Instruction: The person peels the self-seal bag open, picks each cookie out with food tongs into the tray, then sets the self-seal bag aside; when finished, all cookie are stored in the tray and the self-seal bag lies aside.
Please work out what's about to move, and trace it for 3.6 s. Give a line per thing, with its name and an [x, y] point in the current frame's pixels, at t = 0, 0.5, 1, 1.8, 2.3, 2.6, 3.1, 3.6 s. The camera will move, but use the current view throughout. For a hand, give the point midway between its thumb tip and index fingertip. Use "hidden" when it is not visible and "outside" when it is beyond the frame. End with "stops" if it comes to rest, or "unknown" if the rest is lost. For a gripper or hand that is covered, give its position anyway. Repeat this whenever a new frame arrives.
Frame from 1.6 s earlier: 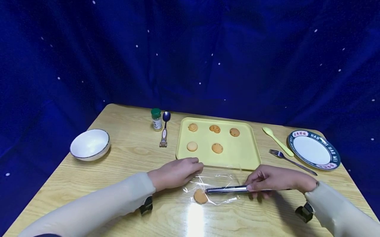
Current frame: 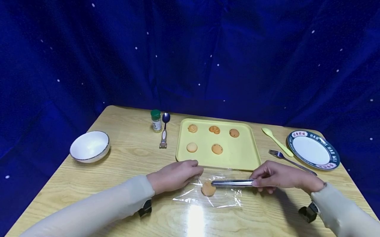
metal food tongs: [248, 182] [285, 171] [279, 154] [271, 162] [296, 176] [303, 188] [303, 189] [305, 193]
round golden cookie: [208, 188] [242, 164] [244, 144] [239, 152] stops
right hand: [253, 183] [288, 173] [279, 157] [271, 162] [294, 180] [303, 192] [303, 194] [275, 161]

